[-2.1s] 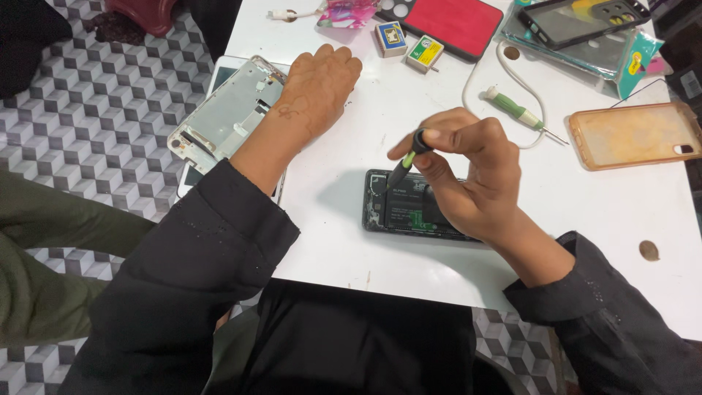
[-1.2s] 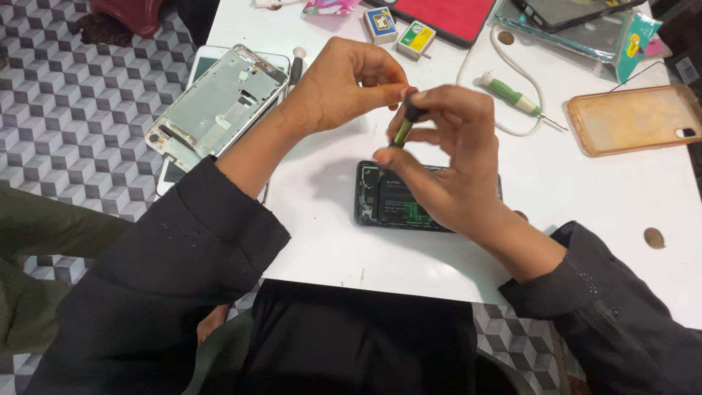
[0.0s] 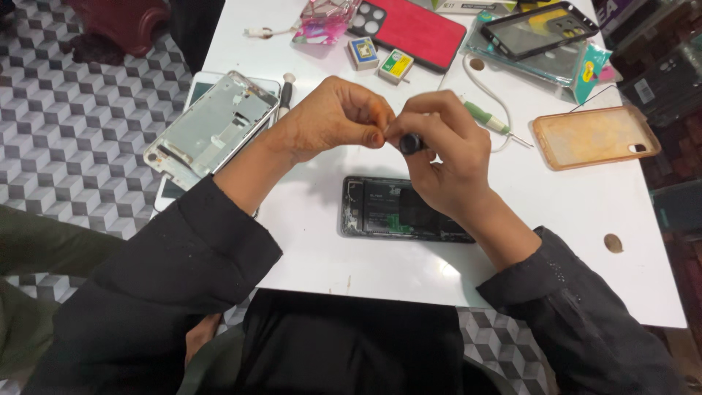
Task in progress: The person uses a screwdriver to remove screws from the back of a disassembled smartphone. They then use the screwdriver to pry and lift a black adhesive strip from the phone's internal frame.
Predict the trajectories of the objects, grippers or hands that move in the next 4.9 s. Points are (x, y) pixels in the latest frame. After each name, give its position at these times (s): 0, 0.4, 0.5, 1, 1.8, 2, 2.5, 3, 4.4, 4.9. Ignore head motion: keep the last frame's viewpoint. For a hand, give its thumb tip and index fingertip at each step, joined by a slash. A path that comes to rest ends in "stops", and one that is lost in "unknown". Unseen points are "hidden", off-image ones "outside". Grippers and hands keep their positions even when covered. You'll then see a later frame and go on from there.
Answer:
black and green precision screwdriver: (415, 145) (404, 138) (413, 125) (366, 212) (363, 223) (363, 223) (362, 218) (383, 194) (379, 197) (382, 213)
left hand: (388, 146)/(385, 136) (391, 143)/(392, 130) (390, 146)/(389, 133) (342, 193)/(343, 178) (347, 194)/(349, 179) (348, 196)/(351, 180) (351, 199)/(351, 181) (353, 201)/(346, 179) (354, 203)/(348, 181) (356, 206)/(350, 183)
right hand: (408, 135)/(395, 127) (404, 133)/(399, 119) (406, 122)/(407, 111) (377, 219)/(359, 208) (375, 227)/(358, 218) (373, 227)/(356, 221) (368, 228)/(355, 216) (398, 174)/(415, 144) (391, 183)/(407, 155) (397, 212)/(399, 201)

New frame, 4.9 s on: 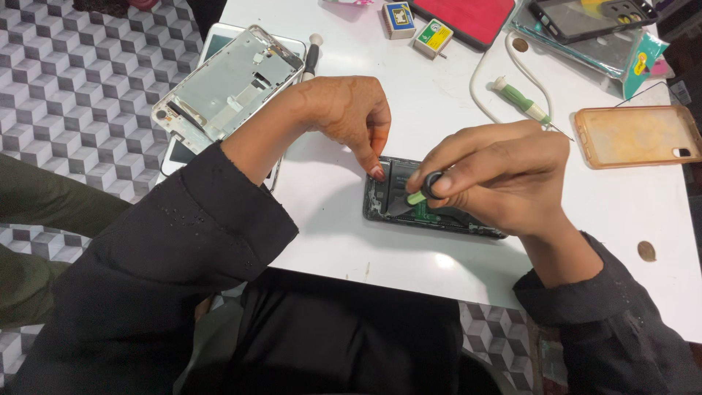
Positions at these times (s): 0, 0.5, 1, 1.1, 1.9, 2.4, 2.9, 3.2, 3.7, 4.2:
black and green precision screwdriver: (417, 197) (419, 201) (424, 188) (418, 174) (428, 167) stops
left hand: (379, 187)/(373, 162) (401, 207)/(390, 175) (382, 168)/(373, 148) (394, 133)/(379, 115) (338, 67)/(352, 75) (335, 61)/(359, 68) (334, 68)/(365, 74) (350, 73)/(367, 76) (357, 82)/(355, 76) (359, 74)/(359, 73)
right hand: (433, 198)/(438, 186) (437, 200)/(451, 190) (436, 194)/(456, 167) (436, 196)/(463, 152) (428, 176)/(487, 123) stops

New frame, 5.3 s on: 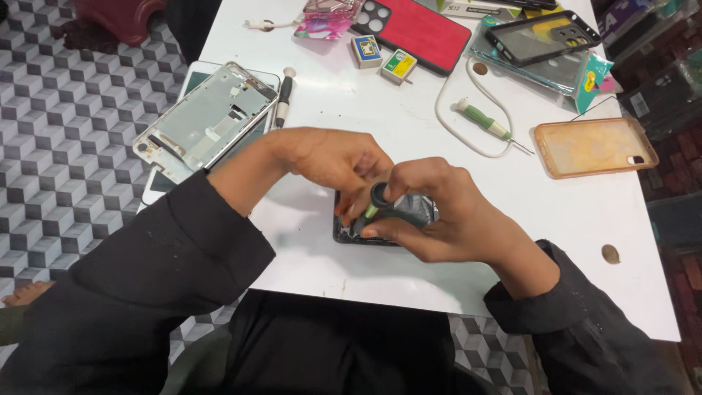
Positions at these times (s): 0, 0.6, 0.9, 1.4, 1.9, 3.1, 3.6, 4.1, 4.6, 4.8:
black and green precision screwdriver: (370, 212) (382, 196) (379, 188) (387, 180) (448, 138) (460, 123) (429, 167) (423, 172) (493, 95) (516, 77)
left hand: (402, 227)/(412, 228) (346, 207)/(350, 209) (337, 215)/(338, 214) (340, 224)/(340, 225) (378, 181)/(370, 186) (390, 116)/(380, 114) (374, 164)/(375, 145) (383, 175)/(381, 156) (399, 193)/(441, 119) (386, 245)/(436, 176)
right hand: (370, 230)/(393, 184) (375, 221)/(409, 159) (378, 206)/(411, 147) (382, 193)/(430, 138) (449, 124)/(478, 88) (421, 121)/(423, 112) (387, 157)/(394, 145) (403, 153)/(396, 152) (464, 92)/(468, 86) (482, 72)/(486, 76)

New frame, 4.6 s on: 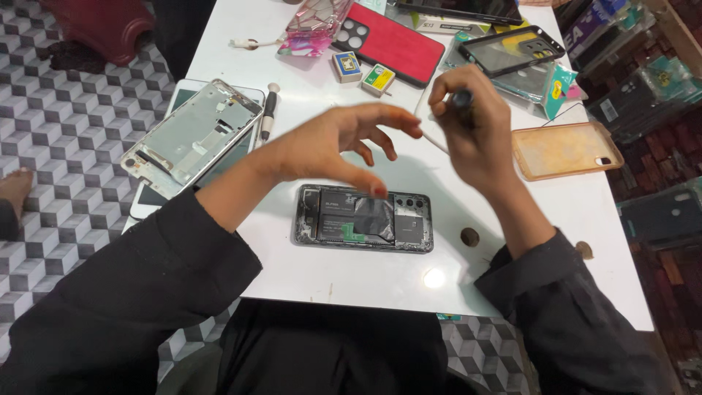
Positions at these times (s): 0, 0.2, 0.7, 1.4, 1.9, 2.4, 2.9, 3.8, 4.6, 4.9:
black and green precision screwdriver: (464, 108) (484, 90) (479, 98) (480, 107) (460, 125) (458, 166) (446, 173) (440, 170) (433, 180) (433, 180)
left hand: (380, 202)/(417, 131) (371, 254)/(416, 185) (369, 253)/(398, 205) (367, 252)/(397, 203) (365, 254)/(398, 204) (366, 253)/(387, 205) (378, 232)/(376, 197) (377, 228)/(357, 192) stops
right hand: (438, 106)/(440, 100) (454, 87)/(457, 90) (453, 99)/(461, 88) (438, 124)/(452, 102) (426, 157)/(434, 139) (435, 195)/(429, 177) (433, 198)/(422, 177) (419, 187)/(417, 173) (419, 196)/(412, 179) (421, 196)/(413, 180)

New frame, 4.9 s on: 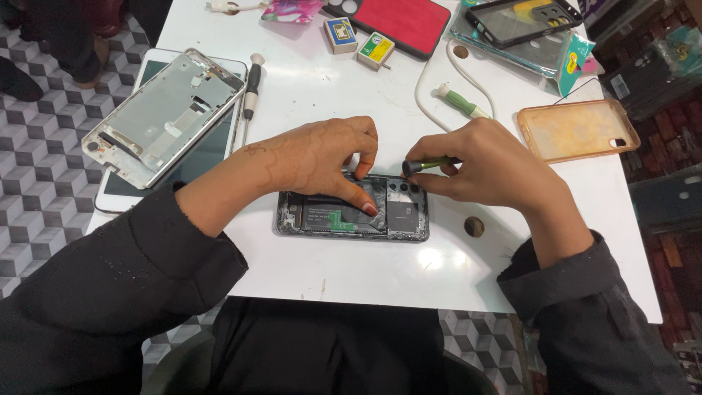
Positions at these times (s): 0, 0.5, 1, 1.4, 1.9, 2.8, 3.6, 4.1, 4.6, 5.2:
black and green precision screwdriver: (431, 163) (447, 117) (455, 119) (448, 124) (444, 131) (441, 137) (447, 147) (447, 148) (452, 142) (448, 132)
left hand: (372, 216)/(349, 178) (371, 217)/(359, 172) (371, 218)/(360, 171) (371, 217)/(359, 170) (372, 217)/(359, 171) (371, 214)/(359, 170) (370, 217)/(359, 172) (379, 233)/(390, 191) (383, 240)/(397, 183) (382, 247)/(396, 185)
right hand: (417, 181)/(409, 163) (438, 118)/(435, 79) (466, 100)/(502, 79) (457, 110)/(493, 92) (457, 119)/(487, 106) (455, 116)/(487, 107) (447, 150)/(497, 128) (442, 150)/(501, 126) (441, 137)/(507, 105) (452, 118)/(501, 96)

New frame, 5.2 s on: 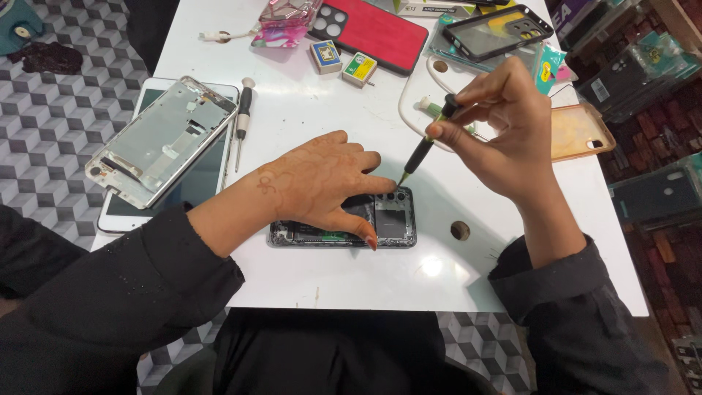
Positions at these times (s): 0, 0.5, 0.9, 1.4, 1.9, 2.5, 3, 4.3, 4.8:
black and green precision screwdriver: (429, 138) (434, 118) (430, 119) (431, 120) (435, 114) (446, 126) (436, 162) (438, 165) (439, 197)
left hand: (373, 252)/(385, 192) (316, 109)/(319, 107) (278, 109)/(295, 114) (279, 112)/(279, 116) (292, 109)/(301, 97) (374, 129)/(367, 139) (387, 163)/(379, 160) (369, 257)/(393, 196) (370, 253)/(386, 188)
right hand: (432, 126)/(476, 103) (435, 99)/(476, 89) (426, 106)/(465, 98) (426, 108)/(464, 96) (441, 97)/(473, 80) (408, 139)/(425, 94) (392, 162)/(393, 145) (414, 188)/(409, 178) (434, 219)/(411, 215)

